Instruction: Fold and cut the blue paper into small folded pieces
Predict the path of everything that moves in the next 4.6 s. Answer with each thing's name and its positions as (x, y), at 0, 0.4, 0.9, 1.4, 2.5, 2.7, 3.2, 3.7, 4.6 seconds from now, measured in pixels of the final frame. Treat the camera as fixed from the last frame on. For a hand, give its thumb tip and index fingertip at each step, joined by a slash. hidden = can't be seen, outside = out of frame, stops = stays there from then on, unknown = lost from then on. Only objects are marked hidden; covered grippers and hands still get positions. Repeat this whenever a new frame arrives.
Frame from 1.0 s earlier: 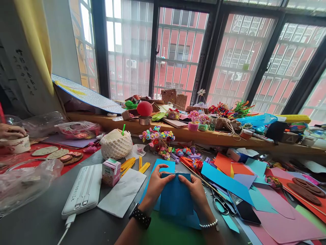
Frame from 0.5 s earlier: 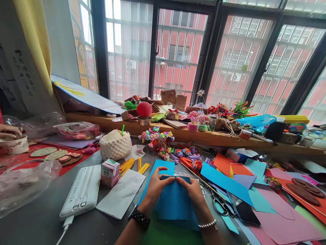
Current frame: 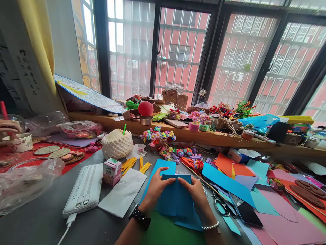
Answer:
blue paper piece: (176, 195) (176, 194) (177, 192) (176, 192) (175, 188) (176, 187) (178, 186) (185, 183) (214, 169)
blue paper piece: hidden hidden hidden hidden hidden hidden hidden (167, 185) (164, 202)
left hand: (178, 178)/(168, 168) (175, 175)/(167, 171) (177, 177)/(168, 171) (178, 179)/(169, 172) (176, 176)/(166, 170) (177, 178)/(168, 171) (177, 179)/(167, 172) (176, 177)/(166, 170) (173, 186)/(173, 174)
right hand: (179, 178)/(179, 179) (180, 177)/(178, 178) (181, 176)/(179, 177) (180, 178)/(179, 179) (179, 178)/(178, 178) (179, 178)/(179, 179) (180, 177)/(179, 177) (183, 177)/(182, 177) (208, 172)/(209, 163)

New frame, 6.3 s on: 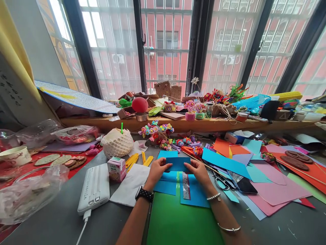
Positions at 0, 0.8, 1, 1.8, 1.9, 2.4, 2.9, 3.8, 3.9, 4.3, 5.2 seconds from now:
blue paper piece: (178, 164) (173, 163) (172, 161) (183, 176) (184, 176) (184, 176) (185, 179) (183, 176) (183, 175) (181, 171) (173, 163)
left hand: (174, 164)/(168, 164) (176, 161)/(174, 165) (175, 162)/(172, 165) (185, 175)/(182, 178) (184, 174)/(183, 178) (185, 175)/(182, 178) (186, 177)/(183, 179) (184, 173)/(181, 176) (184, 172)/(181, 175) (183, 168)/(180, 173) (175, 161)/(173, 164)
right hand: (185, 165)/(188, 168) (184, 169)/(175, 163) (185, 170)/(176, 164) (182, 166)/(180, 167) (182, 166)/(180, 168) (182, 165)/(182, 168) (183, 165)/(183, 167) (181, 166)/(183, 170) (181, 166)/(182, 170) (181, 167)/(183, 170) (180, 168)/(180, 170)

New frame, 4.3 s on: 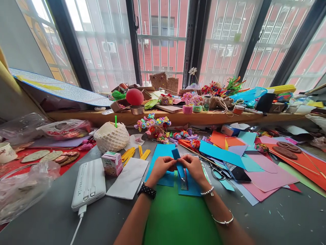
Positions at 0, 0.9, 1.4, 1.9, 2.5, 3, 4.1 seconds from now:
blue paper piece: (178, 163) (171, 156) (173, 160) (171, 160) (176, 160) (175, 157) (177, 157)
left hand: (180, 161)/(177, 165) (172, 155)/(170, 158) (168, 156)/(165, 150) (170, 160)/(171, 160) (171, 159)/(173, 160) (166, 156)/(168, 156) (164, 154)/(165, 153)
right hand: (178, 159)/(180, 163) (177, 161)/(177, 163) (181, 159)/(180, 161) (187, 156)/(184, 158) stops

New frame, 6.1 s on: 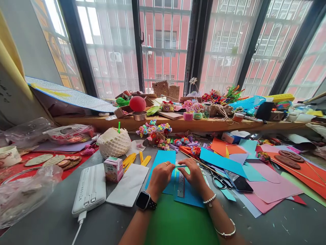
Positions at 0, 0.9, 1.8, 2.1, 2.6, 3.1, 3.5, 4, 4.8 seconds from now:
blue paper piece: (178, 166) (177, 168) (178, 168) (178, 166) (178, 168) (178, 165) (178, 168) (184, 163) (174, 162)
left hand: (173, 167)/(175, 168) (175, 168)/(176, 168) (174, 168)/(175, 169) (170, 165)/(172, 164) (174, 168)/(176, 168) (170, 165)/(171, 164) (173, 168)/(175, 167) (174, 164)/(175, 167) (173, 160)/(171, 165)
right hand: (179, 167)/(178, 165) (179, 167)/(177, 168) (180, 167)/(178, 168) (183, 164)/(182, 166) (180, 166)/(179, 168) (186, 163)/(184, 164) (180, 167)/(179, 168) (186, 160)/(185, 163) (181, 167)/(182, 171)

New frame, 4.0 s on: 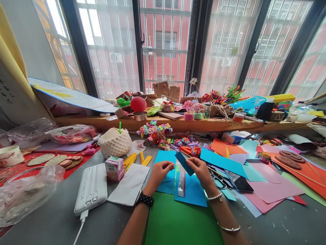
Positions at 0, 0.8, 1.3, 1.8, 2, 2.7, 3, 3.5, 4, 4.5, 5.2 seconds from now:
blue paper piece: (184, 163) (175, 162) (174, 163) (171, 163) (172, 163) (173, 164) stops
left hand: (175, 164)/(176, 167) (173, 160)/(172, 166) (176, 161)/(177, 156) (176, 162)/(175, 161) stops
right hand: (187, 160)/(186, 163) (182, 167)/(182, 171) (180, 168)/(179, 174) (174, 175)/(173, 175) (174, 175)/(173, 175) (175, 174)/(174, 177) (176, 173)/(174, 177) (174, 177)/(173, 179) (174, 175)/(173, 179) (176, 173)/(173, 180) (178, 169)/(180, 182)

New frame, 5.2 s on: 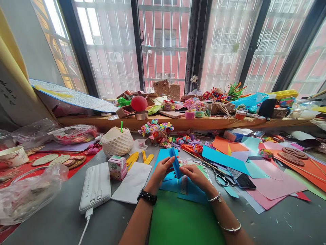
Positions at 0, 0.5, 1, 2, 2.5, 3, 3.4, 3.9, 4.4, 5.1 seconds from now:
blue paper piece: (175, 163) (180, 172) (180, 174) (178, 171) (179, 174) (181, 177) (179, 180) (178, 179) (177, 180) (175, 178)
left hand: (176, 158)/(178, 157) (184, 166)/(180, 171) (183, 165)/(176, 172) (180, 162)/(172, 170) (182, 164)/(178, 171) (185, 169)/(183, 173) (185, 171)/(179, 176) (185, 170)/(182, 174) (185, 172)/(178, 176) (183, 168)/(176, 174)
right hand: (180, 167)/(182, 180) (183, 162)/(182, 161) (185, 162)/(183, 159) (187, 166)/(177, 157) (186, 162)/(181, 160) (186, 163)/(184, 165) (184, 164)/(184, 166) (184, 164)/(184, 167) (185, 163)/(184, 168) (182, 166)/(184, 170)

